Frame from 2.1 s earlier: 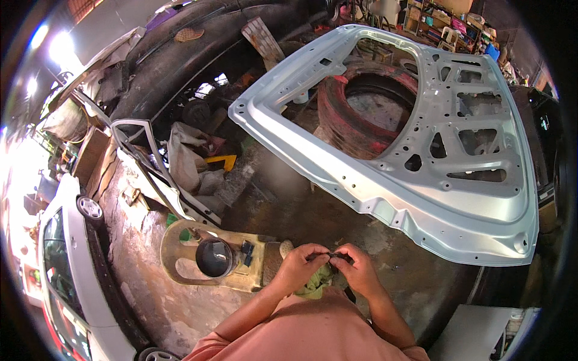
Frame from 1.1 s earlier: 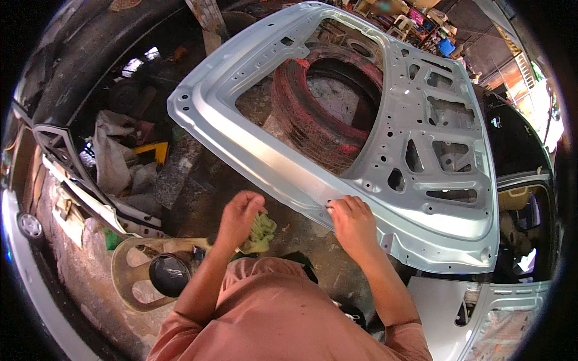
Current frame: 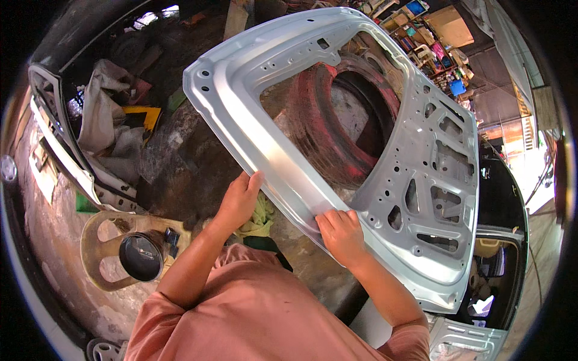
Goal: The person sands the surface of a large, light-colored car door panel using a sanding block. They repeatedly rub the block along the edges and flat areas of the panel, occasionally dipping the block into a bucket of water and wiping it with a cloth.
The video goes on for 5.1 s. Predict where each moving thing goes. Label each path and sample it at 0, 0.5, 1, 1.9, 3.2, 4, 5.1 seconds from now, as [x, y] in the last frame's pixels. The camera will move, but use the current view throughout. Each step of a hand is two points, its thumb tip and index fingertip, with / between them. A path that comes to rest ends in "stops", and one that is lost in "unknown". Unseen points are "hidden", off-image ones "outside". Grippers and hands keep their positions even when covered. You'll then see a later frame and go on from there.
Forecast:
light green cloth: [258, 218] [260, 219] [262, 219] [258, 219] [250, 224] [253, 225] [231, 226]
left hand: [257, 173]/[258, 171] [258, 174]/[258, 173] [260, 174]/[260, 174] [256, 173]/[256, 174] [247, 178]/[249, 181] [252, 178]/[252, 180] [245, 191]/[258, 159]
right hand: [319, 221]/[319, 218] [314, 216]/[311, 209] [308, 208]/[307, 204] [267, 170]/[264, 160] [291, 207]/[289, 197] [278, 193]/[279, 185] [277, 257]/[280, 250]

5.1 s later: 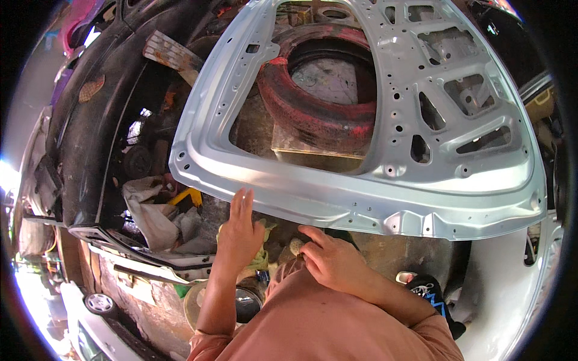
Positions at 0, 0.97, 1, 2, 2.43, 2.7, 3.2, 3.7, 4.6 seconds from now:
light green cloth: [259, 254] [285, 250] [287, 251] [340, 265] [333, 269] [291, 257] [265, 251] [326, 265] [357, 279]
left hand: [256, 221]/[249, 192] [319, 222]/[306, 206] [321, 223]/[308, 207] [365, 250]/[364, 223] [324, 246]/[327, 222] [281, 232]/[284, 216] [247, 221]/[236, 198] [308, 243]/[296, 214] [350, 257]/[346, 257]
right hand: [308, 261]/[308, 253] [378, 272]/[372, 265] [380, 272]/[373, 265] [386, 271]/[377, 267] [387, 271]/[381, 268] [388, 272]/[383, 268] [386, 271]/[379, 267] [376, 271]/[370, 266] [356, 245]/[350, 240]

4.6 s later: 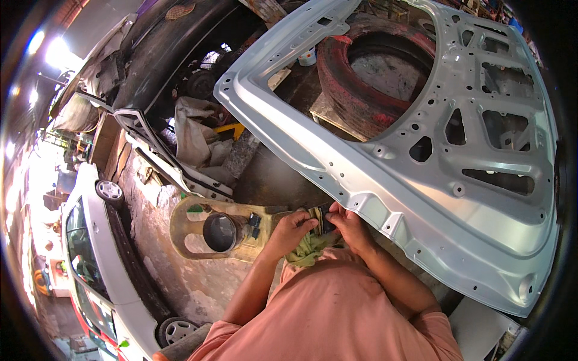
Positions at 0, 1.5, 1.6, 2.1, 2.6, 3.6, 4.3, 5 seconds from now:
small dark sanding pad: [321, 219] [320, 224] [318, 225] [320, 226] [322, 224] [296, 213] [291, 162] hidden
light green cloth: [310, 248] [302, 256] [301, 257] [300, 253] [311, 252] [272, 238] [243, 172] [255, 151]
left hand: [315, 223]/[313, 223] [314, 231]/[308, 233] [314, 232]/[308, 234] [314, 229]/[310, 229] [321, 225]/[317, 218] [288, 215]/[289, 212] [237, 146]/[250, 155] [245, 132]/[256, 127]
right hand: [327, 216]/[326, 210] [325, 221]/[328, 221] [324, 220]/[327, 219] [327, 221]/[326, 217] [324, 217]/[323, 217] [294, 219]/[298, 213] [292, 165]/[292, 162] [279, 150]/[279, 146]

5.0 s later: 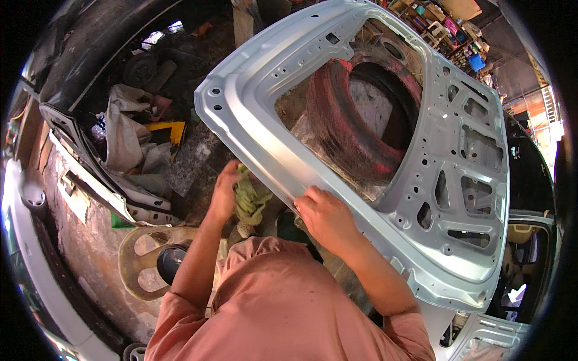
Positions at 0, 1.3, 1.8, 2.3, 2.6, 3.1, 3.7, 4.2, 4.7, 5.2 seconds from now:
left hand: [238, 173]/[248, 163] [241, 138]/[247, 151] [243, 139]/[247, 156] [241, 138]/[246, 152] [242, 137]/[247, 152] [242, 139]/[245, 154] stops
right hand: [303, 213]/[303, 208] [305, 213]/[301, 207] [294, 200]/[293, 193] [292, 199]/[296, 192] [289, 195]/[295, 191] [293, 200]/[297, 196] [318, 227]/[311, 217] [288, 199]/[282, 192] [267, 179]/[266, 175] [258, 167]/[259, 165]

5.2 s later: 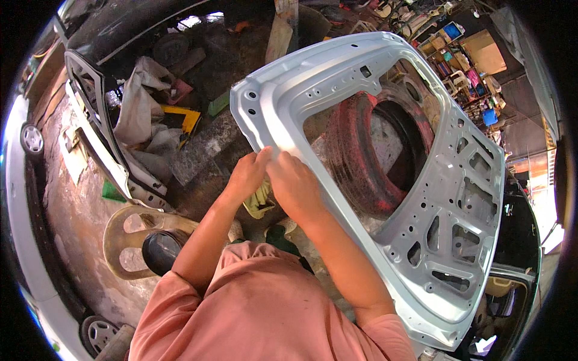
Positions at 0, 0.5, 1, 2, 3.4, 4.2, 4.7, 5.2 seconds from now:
small dark sanding pad: hidden [321, 244] [320, 251] [318, 265] [350, 302] [313, 299] [306, 305] [319, 292]
light green cloth: [259, 200] [258, 198] [239, 190] [233, 203] [277, 274] [277, 299] [281, 313] [259, 288]
left hand: [266, 147]/[263, 166] [268, 148]/[263, 163] [257, 144]/[251, 150] [250, 172]/[246, 174] [309, 263]/[320, 247] [300, 296]/[292, 290] [301, 307]/[296, 307] [309, 304]/[309, 296]
right hand: [277, 179]/[278, 177] [319, 251]/[320, 243] [264, 221]/[271, 211] [317, 271]/[318, 265] [346, 305]/[349, 298] [319, 301]/[316, 294] [314, 302]/[312, 300] [322, 287]/[322, 283]

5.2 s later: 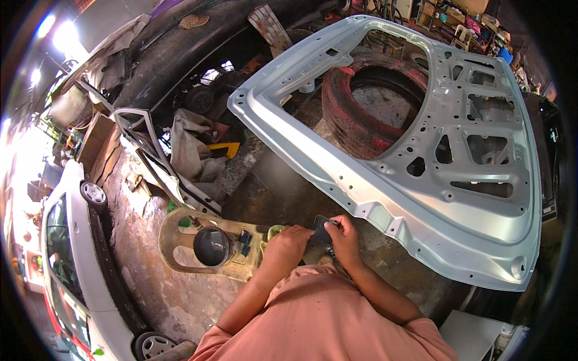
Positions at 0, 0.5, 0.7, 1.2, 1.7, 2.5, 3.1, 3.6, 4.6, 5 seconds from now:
small dark sanding pad: [322, 230] [312, 227] [307, 230] [292, 225] [207, 224] [114, 213] [208, 246] [226, 250] [313, 224] [275, 180]
light green cloth: [272, 238] [302, 264] [304, 265] [265, 257] [217, 270] [134, 218] [173, 240] stops
left hand: [309, 239]/[309, 233] [308, 238]/[304, 232] [304, 242]/[300, 236] [254, 233]/[254, 230] [189, 259]/[190, 255] [134, 234]/[129, 228] [229, 259]/[230, 257] [228, 253]/[231, 254] [305, 221]/[306, 221] [276, 185]/[273, 173]
right hand: [325, 225]/[327, 224] [312, 230]/[314, 223] [307, 232]/[308, 226] [288, 224]/[288, 222] [215, 257]/[215, 257] [117, 219]/[112, 216] [211, 244]/[212, 244] [222, 249]/[225, 247] [309, 222]/[311, 223] [342, 239]/[344, 238]

